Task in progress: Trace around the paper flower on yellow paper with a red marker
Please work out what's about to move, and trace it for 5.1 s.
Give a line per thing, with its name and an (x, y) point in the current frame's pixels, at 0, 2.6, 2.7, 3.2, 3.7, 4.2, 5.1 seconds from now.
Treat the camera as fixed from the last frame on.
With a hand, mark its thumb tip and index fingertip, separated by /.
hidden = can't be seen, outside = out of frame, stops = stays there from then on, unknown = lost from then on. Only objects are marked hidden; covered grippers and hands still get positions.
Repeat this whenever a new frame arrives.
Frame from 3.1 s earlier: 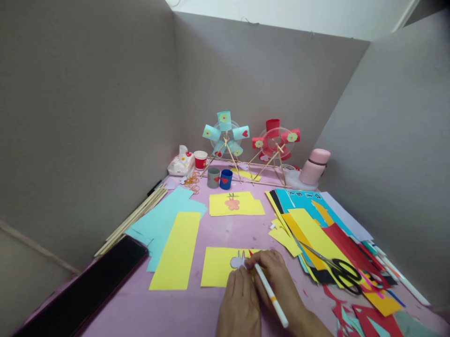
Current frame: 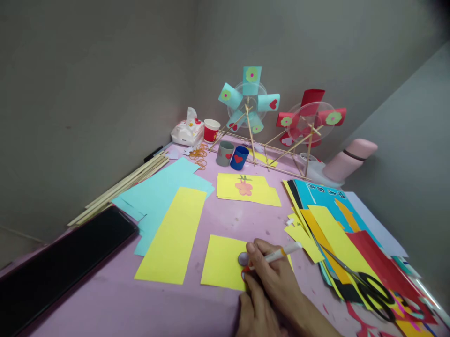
white marker with red tip: (273, 256) (278, 254) (278, 254) (286, 251) (296, 284) (298, 284) (285, 261)
right hand: (247, 244)/(253, 269) (252, 240)/(263, 265) (252, 241)/(262, 265) (263, 234)/(266, 259) (268, 260)/(256, 263) (269, 259)/(257, 266) (257, 241)/(264, 267)

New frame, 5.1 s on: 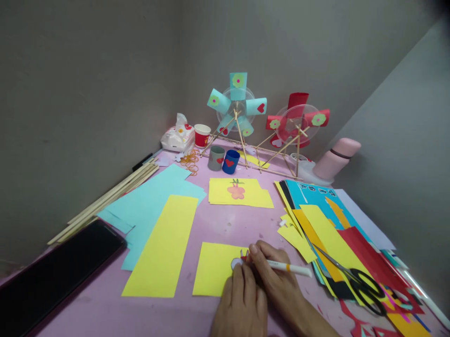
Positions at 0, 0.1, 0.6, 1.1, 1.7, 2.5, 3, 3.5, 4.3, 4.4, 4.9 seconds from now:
white marker with red tip: (278, 265) (277, 265) (276, 264) (274, 262) (274, 262) (275, 260) (275, 259) (278, 258) (276, 259) (281, 258) (286, 280)
left hand: (250, 301)/(256, 278) (250, 300)/(256, 277) (251, 300)/(256, 278) (253, 298)/(257, 278) (266, 299)/(256, 277) (275, 330)/(255, 280) (277, 333)/(255, 281) (278, 330)/(254, 281) (272, 326)/(253, 273) (273, 326)/(254, 272) (268, 318)/(255, 269)
right hand: (249, 247)/(258, 273) (249, 246)/(258, 272) (249, 245)/(260, 270) (248, 243)/(260, 267) (249, 243)/(260, 267) (249, 242)/(260, 265) (249, 240)/(260, 264) (254, 239)/(257, 264) (252, 241)/(260, 265) (255, 239)/(260, 264) (257, 255)/(252, 271)

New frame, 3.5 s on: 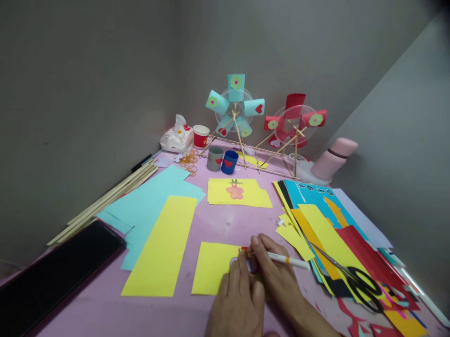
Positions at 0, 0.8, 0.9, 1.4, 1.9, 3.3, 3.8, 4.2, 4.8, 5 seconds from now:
white marker with red tip: (276, 256) (274, 258) (279, 257) (284, 279) (284, 277) (287, 277) (289, 279) (289, 278) (303, 280) (300, 281)
left hand: (277, 329)/(253, 281) (271, 325)/(252, 273) (272, 325)/(253, 272) (267, 317)/(254, 269) (239, 273)/(255, 263) (239, 278)/(254, 278) (244, 281)/(253, 278) stops
right hand: (252, 238)/(255, 263) (250, 240)/(259, 264) (253, 238)/(258, 263) (255, 254)/(251, 270) (258, 251)/(252, 272) (261, 252)/(254, 268) (260, 252)/(252, 267) (261, 252)/(253, 268) (274, 250)/(262, 260) (271, 251)/(260, 262)

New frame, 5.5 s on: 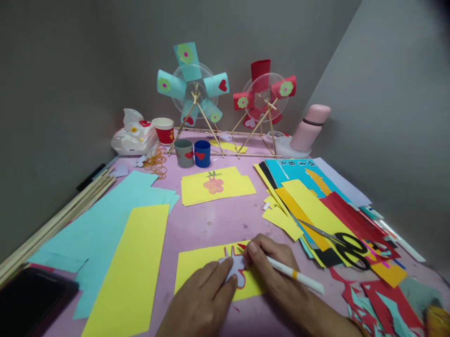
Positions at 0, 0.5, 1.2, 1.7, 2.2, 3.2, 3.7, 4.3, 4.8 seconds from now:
white marker with red tip: (282, 267) (279, 291) (267, 284) (265, 279) (280, 265) (283, 270) (278, 267) (274, 269) (273, 270)
right hand: (249, 244)/(252, 269) (245, 266)/(239, 282) (237, 272)/(227, 271) (236, 266)/(227, 265) (249, 246)/(240, 252) (250, 250)/(245, 266) (247, 247)/(245, 262) (244, 252)/(246, 272) (241, 255)/(242, 274)

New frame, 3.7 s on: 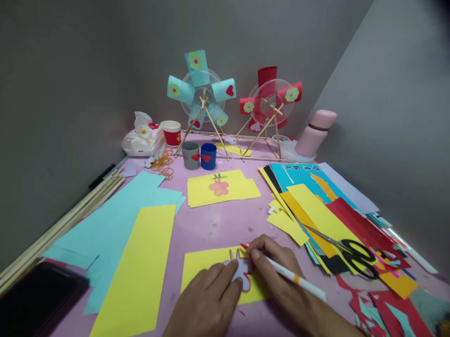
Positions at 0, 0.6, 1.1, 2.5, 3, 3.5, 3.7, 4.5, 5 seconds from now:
white marker with red tip: (284, 271) (280, 272) (279, 274) (275, 272) (275, 270) (275, 268) (274, 267) (278, 273) (277, 273)
right hand: (253, 250)/(250, 264) (249, 254)/(252, 274) (247, 258)/(248, 276) (246, 255)/(247, 276) (248, 252)/(247, 269) (248, 248)/(247, 265) (248, 248)/(247, 265) (245, 258)/(246, 276) (245, 259)/(247, 277)

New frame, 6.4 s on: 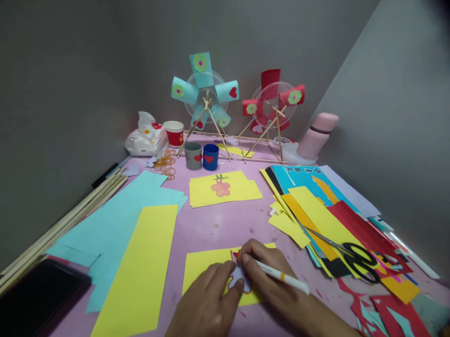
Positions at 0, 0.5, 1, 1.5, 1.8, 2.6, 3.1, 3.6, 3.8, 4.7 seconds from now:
white marker with red tip: (272, 271) (270, 270) (270, 270) (269, 268) (282, 264) (282, 270) (279, 275) (278, 268) (277, 266) (272, 256)
left hand: (233, 290)/(242, 282) (234, 289)/(243, 282) (233, 290)/(242, 283) (226, 292)/(240, 284) (229, 289)/(240, 282) (236, 292)/(242, 283) (237, 293)/(245, 283) (231, 298)/(244, 290) (236, 304)/(242, 294) (273, 297)/(247, 267)
right hand: (241, 254)/(240, 271) (239, 253)/(238, 269) (239, 254)/(239, 269) (243, 251)/(241, 266) (250, 246)/(249, 264) (251, 253)/(251, 270) (245, 260)/(247, 277) (248, 254)/(250, 272) (248, 254)/(250, 270) (243, 244)/(247, 269)

